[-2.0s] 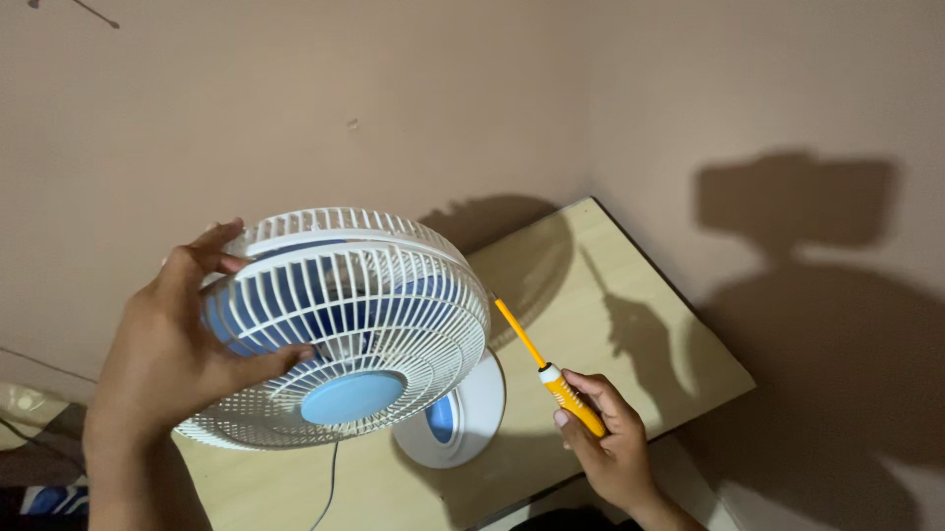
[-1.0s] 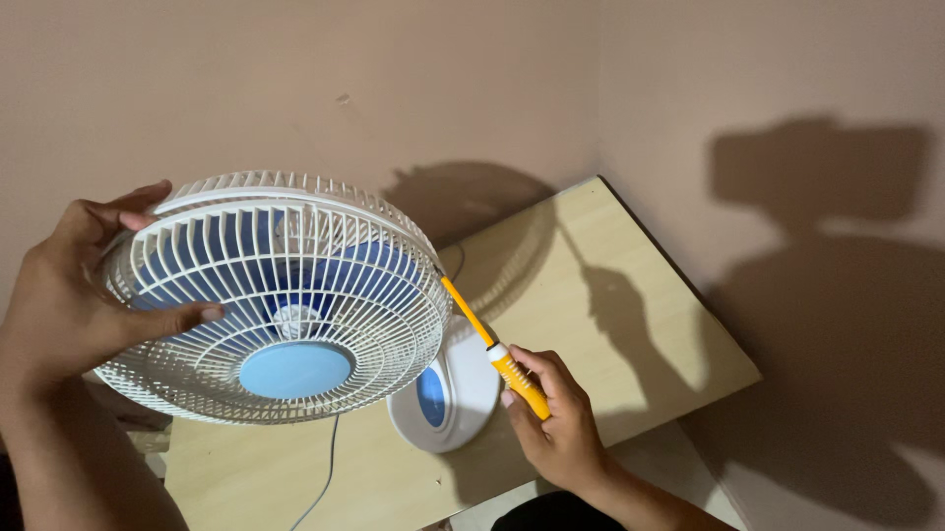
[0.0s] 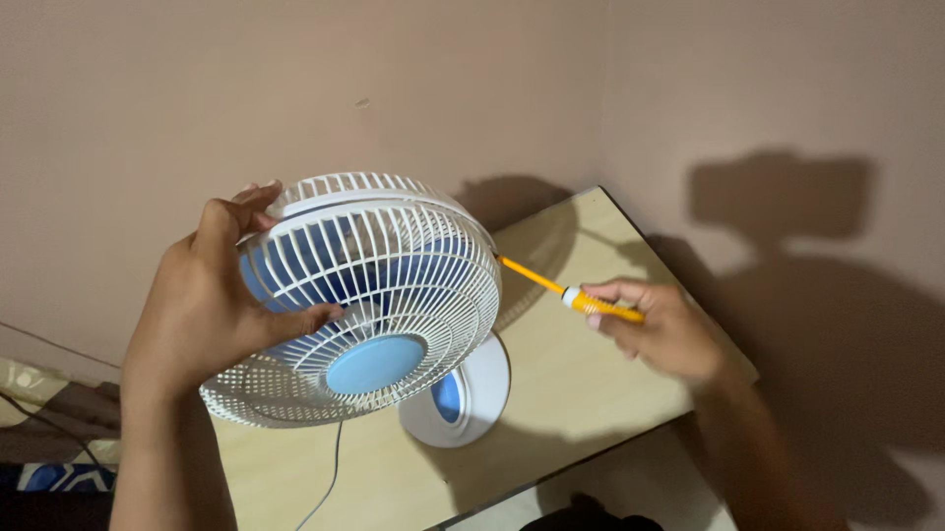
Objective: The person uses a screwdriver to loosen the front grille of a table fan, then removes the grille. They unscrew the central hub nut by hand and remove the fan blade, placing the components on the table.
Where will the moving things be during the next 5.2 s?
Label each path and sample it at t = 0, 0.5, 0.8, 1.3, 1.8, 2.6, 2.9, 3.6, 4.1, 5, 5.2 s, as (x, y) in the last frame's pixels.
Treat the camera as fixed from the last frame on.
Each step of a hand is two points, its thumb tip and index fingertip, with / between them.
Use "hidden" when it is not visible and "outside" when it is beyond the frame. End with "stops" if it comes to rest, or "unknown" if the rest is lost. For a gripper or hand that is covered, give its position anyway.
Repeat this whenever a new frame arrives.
orange and white screwdriver: (570, 296) (588, 290) (574, 336) (541, 374) (531, 371) (561, 344) (560, 364) (501, 418) (480, 423) (466, 419) (473, 416)
white front grille with blue cap: (365, 330) (376, 325) (380, 328) (383, 334) (382, 332) (382, 333) (384, 338) (380, 338) (374, 337) stops
white table fan body: (369, 280) (386, 276) (390, 274) (390, 274) (390, 274) (390, 274) (390, 274) (390, 274) (390, 274) (372, 288) (370, 289)
blue three-wing fan blade: (354, 295) (368, 285) (377, 288) (377, 288) (377, 288) (377, 288) (377, 288) (377, 288) (377, 288) (360, 301) (359, 302)
white hub nut: (359, 314) (370, 305) (373, 305) (379, 306) (379, 306) (379, 306) (379, 306) (379, 306) (379, 306) (364, 317) (363, 318)
left hand: (337, 315)/(258, 212) (353, 301)/(292, 175) (360, 294)/(297, 178) (363, 294)/(301, 191) (367, 293)/(301, 187) (366, 292)/(299, 200) (370, 291)/(307, 191) (358, 286)/(300, 207) (357, 282)/(296, 203) (365, 286)/(299, 209) (364, 285)/(299, 213)
right hand: (592, 324)/(577, 296) (614, 309)/(596, 289) (590, 357)/(578, 336) (551, 396)/(545, 372) (535, 396)/(536, 373) (570, 356)/(562, 338) (566, 381)/(564, 360) (506, 438)/(503, 416) (484, 441)/(480, 426) (469, 424)/(455, 429) (467, 431)/(467, 429)

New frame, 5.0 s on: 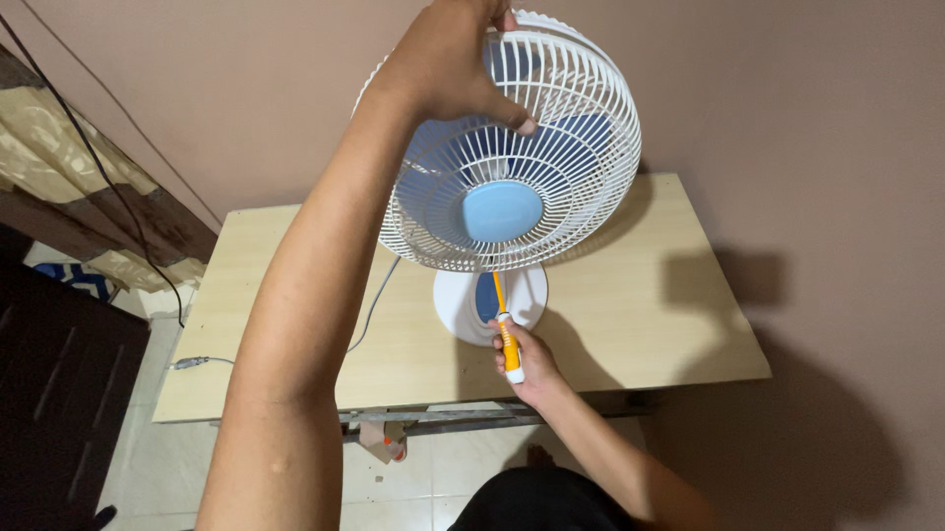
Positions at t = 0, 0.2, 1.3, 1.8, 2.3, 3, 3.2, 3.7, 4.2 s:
orange and white screwdriver: (505, 320) (505, 324) (445, 341) (444, 333) (427, 325) (420, 320) (424, 319) (408, 321) (445, 298)
right hand: (508, 324)/(490, 326) (496, 334)/(494, 334) (446, 353)/(443, 339) (447, 342)/(437, 331) (428, 330)/(424, 326) (414, 328)/(420, 317) (407, 328)/(424, 318) (403, 323)/(407, 318) (439, 301)/(444, 291)

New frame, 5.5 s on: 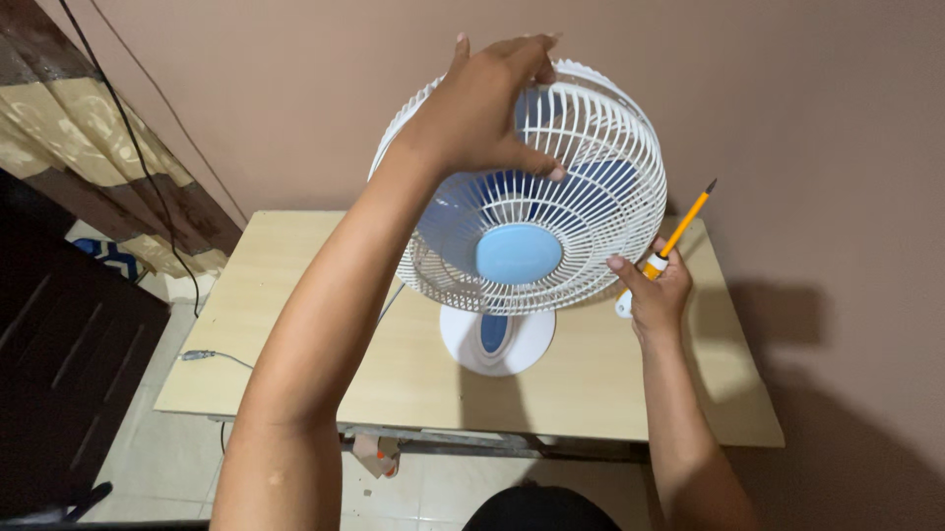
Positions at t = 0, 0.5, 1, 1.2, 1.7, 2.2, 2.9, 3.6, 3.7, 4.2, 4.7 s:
orange and white screwdriver: (661, 257) (666, 249) (669, 254) (675, 251) (685, 249) (677, 256) (701, 268) (396, 339) (398, 331) (393, 327) (383, 321)
white front grille with blue cap: (521, 224) (517, 229) (527, 238) (537, 231) (557, 224) (563, 215) (547, 220) (535, 215) (536, 214) (534, 216) (535, 222)
blue three-wing fan blade: (512, 196) (512, 196) (504, 212) (510, 210) (519, 202) (525, 200) (505, 202) (493, 195) stops
white hub nut: (512, 212) (512, 212) (508, 228) (514, 225) (525, 220) (530, 217) (510, 219) (494, 213) stops
left hand: (549, 181)/(546, 60) (548, 187)/(541, 100) (448, 314)/(411, 305) (473, 316)/(457, 307) (477, 314)/(459, 304) (485, 316)/(464, 299) (485, 314)/(462, 295) (445, 332)/(460, 301) (445, 332)/(460, 301) (447, 330)/(459, 300) (453, 328)/(461, 298)
right hand: (613, 261)/(639, 234) (614, 268)/(639, 230) (628, 278)/(647, 241) (639, 267)/(646, 249) (655, 261)/(659, 236) (654, 248)/(662, 227) (697, 265)/(694, 245) (407, 342)/(391, 328) (410, 332)/(394, 319) (402, 326)/(390, 319) (395, 315)/(379, 311)

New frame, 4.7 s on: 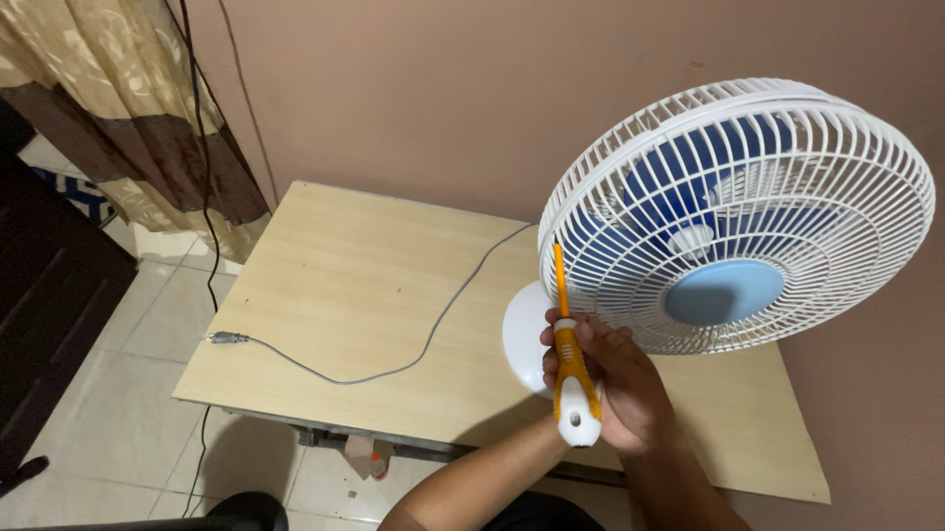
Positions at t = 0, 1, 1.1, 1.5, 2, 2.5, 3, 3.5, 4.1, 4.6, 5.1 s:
orange and white screwdriver: (565, 330) (529, 324) (528, 345) (719, 394) (825, 356) (777, 433) (715, 442) (610, 419) (521, 390) (501, 403) (492, 406)
white front grille with blue cap: (732, 251) (747, 237) (754, 239) (725, 246) (700, 256) (697, 378) (627, 488) (492, 452) (382, 383) (323, 263) (322, 245)
left hand: (607, 346)/(601, 313) (609, 363)/(613, 331) (607, 364)/(613, 332) (621, 335)/(594, 303) (607, 343)/(580, 304) (587, 413)/(555, 367) (527, 470)/(497, 411) outside/(391, 498) (283, 464)/(297, 460) (280, 328)/(282, 325) (283, 297)/(279, 294)
right hand: (590, 327)/(555, 317) (525, 318)/(516, 322) (524, 345)/(514, 340) (724, 403)/(683, 393) (873, 339)/(833, 309) (856, 374)/(795, 361) (752, 419)/(712, 423) (611, 427)/(578, 405) (509, 364)/(497, 375) (478, 399)/(476, 402) (474, 405)/(476, 402)

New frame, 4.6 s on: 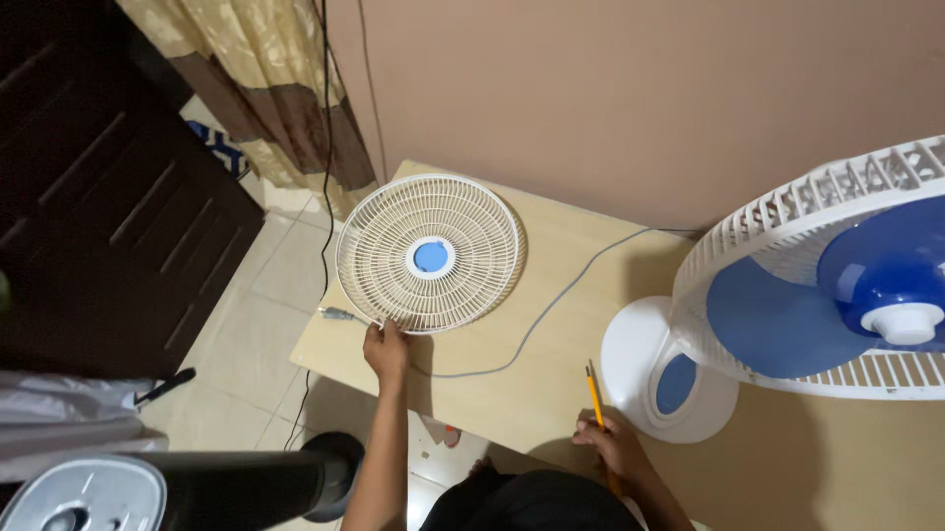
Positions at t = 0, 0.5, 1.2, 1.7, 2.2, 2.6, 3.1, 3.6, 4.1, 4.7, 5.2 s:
orange and white screwdriver: (602, 426) (592, 426) (676, 469) (794, 467) (825, 461) (825, 457) (915, 496) hidden hidden outside outside
white front grille with blue cap: (430, 255) (430, 236) (429, 245) (436, 243) stops
blue three-wing fan blade: (889, 288) (889, 288) (889, 288) (889, 288) (889, 288) (889, 288) (889, 288) (889, 288) (873, 301) (837, 298) (791, 291)
white hub nut: (902, 322) (902, 322) (902, 322) (902, 322) (902, 322) (902, 322) (902, 322) (892, 329) (885, 326) (877, 329) (863, 323)
left hand: (389, 319)/(390, 315) (393, 289)/(389, 284) (403, 318)/(351, 343) (568, 360)/(497, 349) (765, 434)/(716, 393) (798, 434)/(754, 385) (811, 389)/(755, 311) (804, 282)/(798, 255) (825, 277)/(820, 272) (759, 312)/(758, 303) (745, 353)/(758, 350)
right hand: (579, 418)/(574, 419) (574, 424)/(573, 417) (654, 459)/(652, 455) (787, 464)/(791, 454) (808, 457)/(817, 445) (808, 452)/(813, 440) (856, 455)/(884, 436) (884, 357)/(937, 328) (867, 339)/(916, 328) (852, 337)/(925, 332) (847, 328)/(901, 328)

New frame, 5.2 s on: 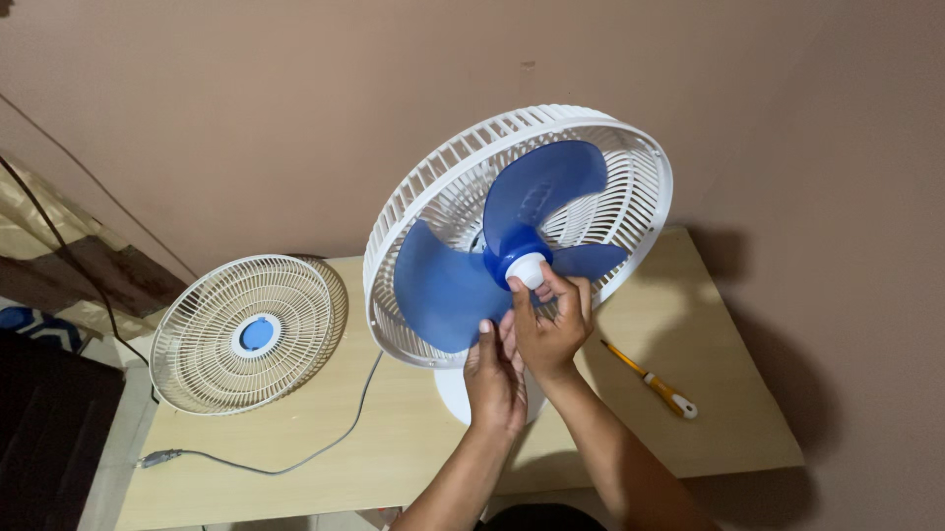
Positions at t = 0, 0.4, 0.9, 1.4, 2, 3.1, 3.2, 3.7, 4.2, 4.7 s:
left hand: (484, 326)/(505, 316) (533, 366)/(484, 319) (418, 266)/(386, 229) (427, 320)/(392, 303) (450, 354)/(435, 341) stops
right hand: (514, 281)/(542, 266) (510, 281)/(535, 258) (510, 288)/(517, 265) (510, 281)/(536, 263) (509, 280)/(538, 267) (517, 284)/(539, 265) (519, 286)/(535, 262) (518, 286)/(535, 262) (511, 283)/(541, 266) (512, 274)/(547, 276)

